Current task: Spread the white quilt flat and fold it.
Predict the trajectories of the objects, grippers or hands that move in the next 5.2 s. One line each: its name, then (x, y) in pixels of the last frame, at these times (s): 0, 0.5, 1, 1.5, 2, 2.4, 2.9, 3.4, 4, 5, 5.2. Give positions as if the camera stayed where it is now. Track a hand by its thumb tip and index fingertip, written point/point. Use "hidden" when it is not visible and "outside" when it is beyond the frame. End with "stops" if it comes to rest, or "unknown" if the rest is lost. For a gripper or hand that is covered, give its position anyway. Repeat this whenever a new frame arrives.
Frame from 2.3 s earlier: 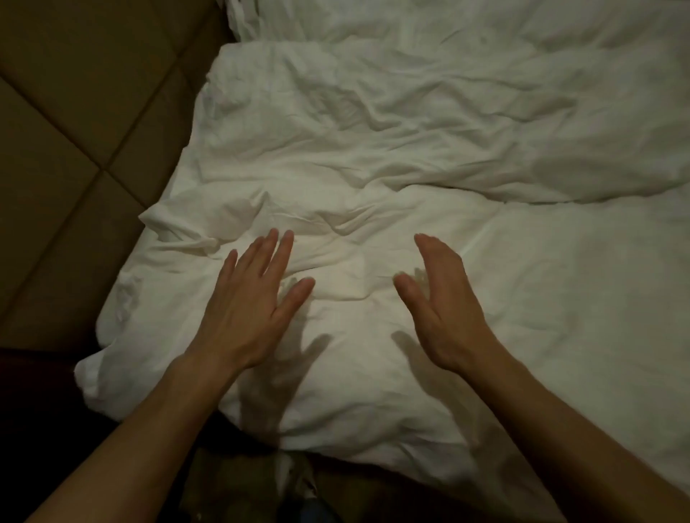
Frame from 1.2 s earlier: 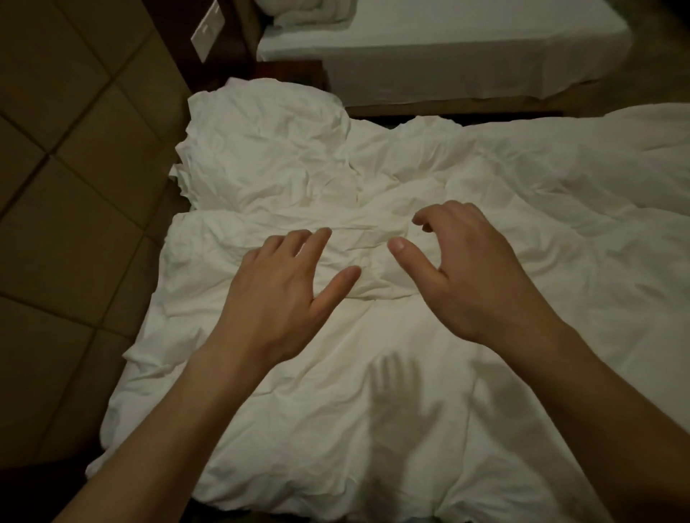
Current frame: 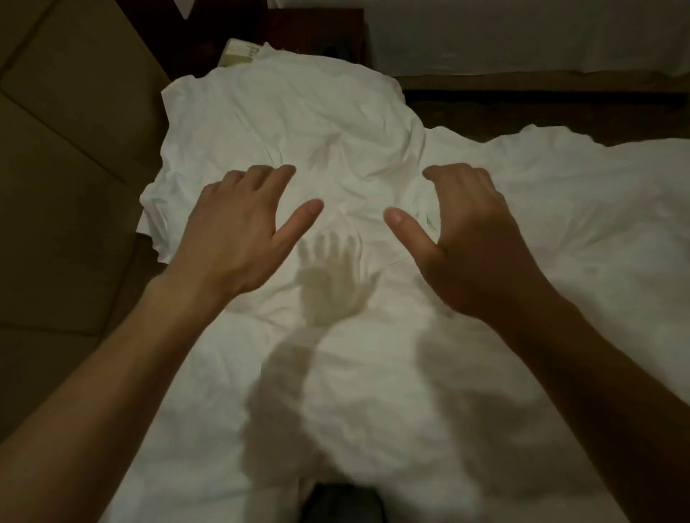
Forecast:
white quilt: (410, 324) (330, 203) (329, 224) (394, 355) (473, 432) (403, 380) (382, 344) outside outside outside outside
left hand: (311, 195)/(286, 163) (316, 124)/(301, 96) (314, 163)/(304, 171) (336, 288)/(316, 298) (343, 427)/(328, 405) (328, 275)/(326, 254) (292, 252)/(269, 265) (255, 360)/(216, 373) outside outside outside
right hand: (389, 206)/(420, 180) (324, 129)/(347, 107) (324, 174)/(348, 177) (347, 293)/(375, 280) (364, 450)/(388, 398) (342, 294)/(362, 252) (369, 250)/(389, 251) (417, 389)/(452, 356) outside outside outside

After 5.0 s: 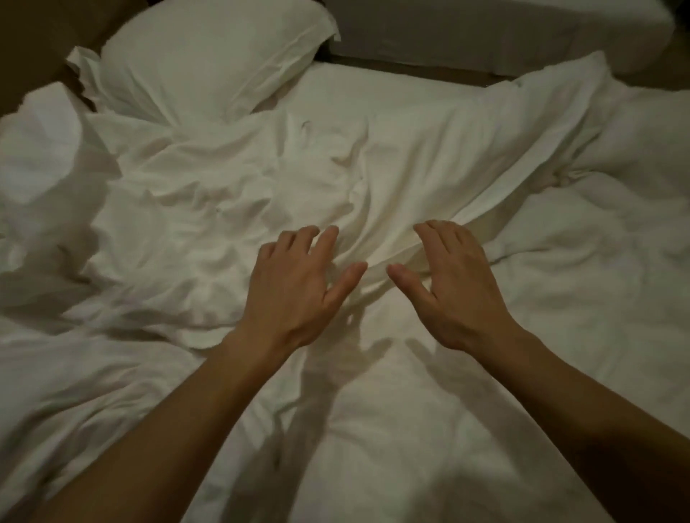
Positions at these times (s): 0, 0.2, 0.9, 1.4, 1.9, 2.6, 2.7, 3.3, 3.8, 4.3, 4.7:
white quilt: (377, 313) (377, 313) (444, 237) (460, 244) (489, 306) (524, 279) (550, 269) (555, 252) (512, 240) (549, 247) (614, 264)
left hand: (366, 254)/(338, 227) (448, 223)/(414, 208) (447, 206)/(422, 227) (452, 220)/(431, 249) (476, 309)/(437, 335) (585, 327)/(546, 316) (619, 315)/(577, 295) (611, 264)/(578, 264) (558, 245)/(537, 256) (604, 248)/(573, 278) (689, 271)/(642, 305)
right hand: (403, 256)/(423, 227) (481, 227)/(483, 202) (474, 182)/(471, 200) (494, 194)/(493, 222) (514, 313)/(513, 330) (592, 311)/(577, 297) (626, 297)/(608, 275) (635, 254)/(610, 237) (580, 230)/(565, 235) (621, 250)/(632, 259) outside

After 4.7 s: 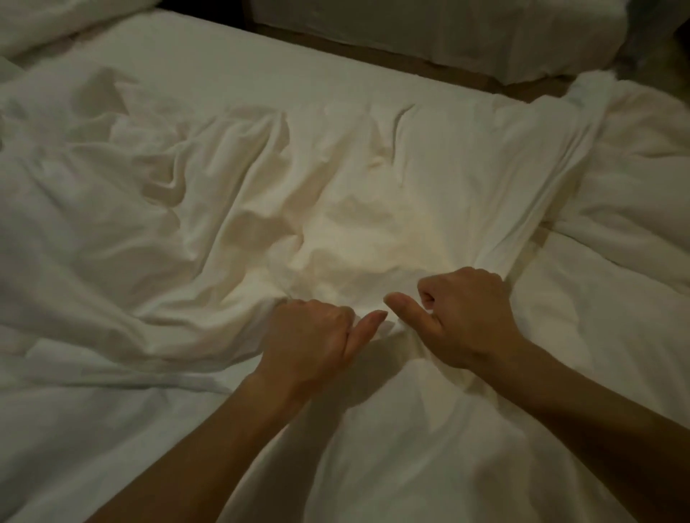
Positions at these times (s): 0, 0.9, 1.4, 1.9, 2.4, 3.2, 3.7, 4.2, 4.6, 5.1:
white quilt: (313, 280) (324, 340) (405, 316) (453, 308) (469, 298) (527, 355) (504, 440) (594, 447) outside outside
left hand: (376, 302)/(332, 346) (409, 402)/(374, 417) (551, 341)/(510, 327) (584, 282)/(528, 291) (560, 281)/(524, 310) (668, 397)/(572, 421) (599, 512)/(517, 505) outside outside outside
right hand: (396, 293)/(437, 320) (457, 436)/(468, 426) (573, 336)/(553, 313) (585, 268)/(562, 261) (579, 269)/(586, 283) outside outside outside outside outside

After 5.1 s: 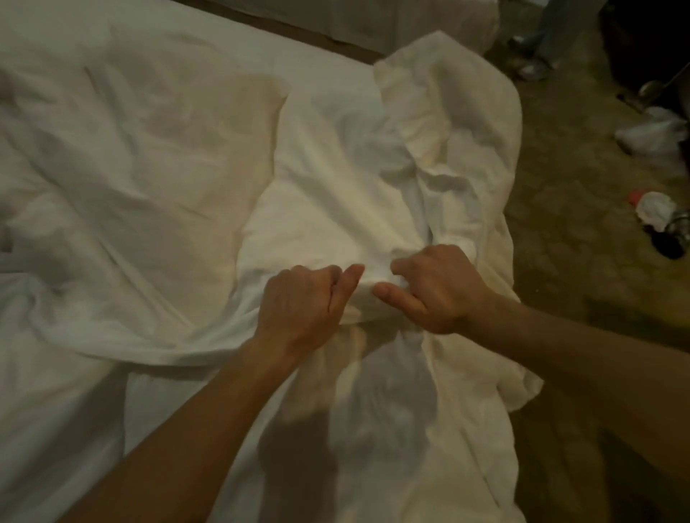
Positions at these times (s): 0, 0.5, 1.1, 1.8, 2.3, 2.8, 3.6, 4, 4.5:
white quilt: (216, 291) (204, 323) (333, 333) (323, 314) (275, 300) (275, 300) (275, 300) (266, 262) (370, 156)
left hand: (356, 262)/(336, 298) (311, 381)/(305, 373) (532, 402)/(494, 385) (505, 379)/(445, 397) (618, 337)/(553, 290) outside/(650, 166) (564, 69)/(503, 94) (470, 140)/(432, 160) (529, 41)/(503, 72)
right hand: (372, 278)/(407, 295) (314, 405)/(341, 390) (526, 418)/(516, 384) (505, 410)/(482, 430) (665, 335)/(602, 292) outside (610, 57)/(550, 86) (492, 136)/(455, 160) (558, 45)/(541, 91)

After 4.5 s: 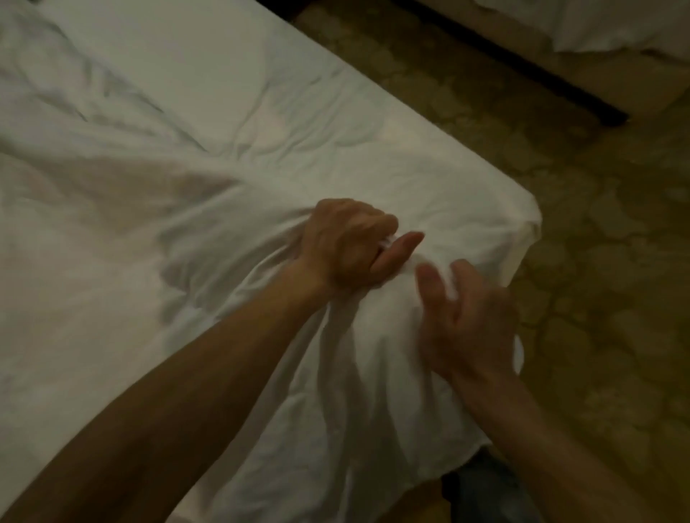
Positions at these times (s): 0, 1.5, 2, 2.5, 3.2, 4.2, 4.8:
white quilt: (162, 291) (126, 161) (161, 44) (179, 79) (274, 68) (134, 76) outside
left hand: (417, 217)/(368, 246) (271, 125)/(254, 148) (330, 18)/(306, 54) (323, 61)/(312, 74) (330, 4)/(306, 8) (253, 62)/(241, 84) outside
right hand: (430, 261)/(440, 299) (259, 128)/(293, 165) (336, 23)/(341, 86) (319, 54)/(343, 73) (332, 21)/(351, 34) (221, 43)/(249, 74) outside

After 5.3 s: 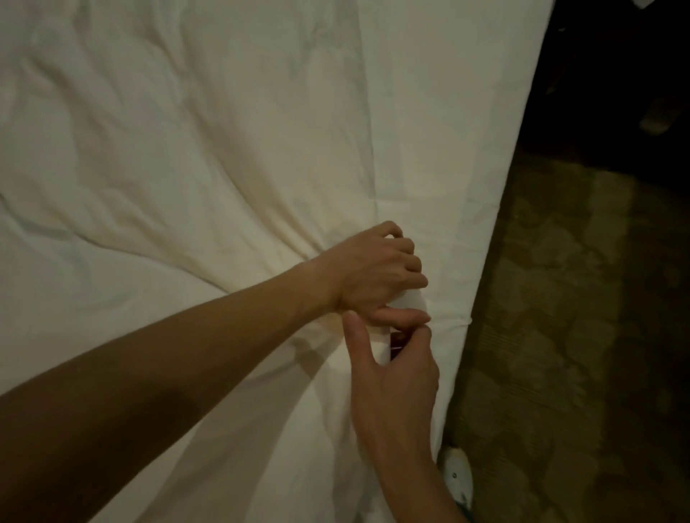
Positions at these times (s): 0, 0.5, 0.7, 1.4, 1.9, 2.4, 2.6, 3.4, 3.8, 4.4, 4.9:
white quilt: (172, 248) (157, 78) (181, 60) outside (302, 46) outside outside outside outside outside outside
left hand: (427, 311)/(413, 280) (402, 144)/(394, 135) (388, 124)/(378, 121) (537, 32)/(471, 41) (508, 115)/(471, 119) outside outside/(425, 8) outside outside outside outside
right hand: (349, 316)/(381, 304) (344, 139)/(391, 167) (329, 101)/(367, 143) (445, 33)/(445, 60) (456, 84)/(453, 127) outside/(441, 25) outside/(426, 26) outside outside outside outside

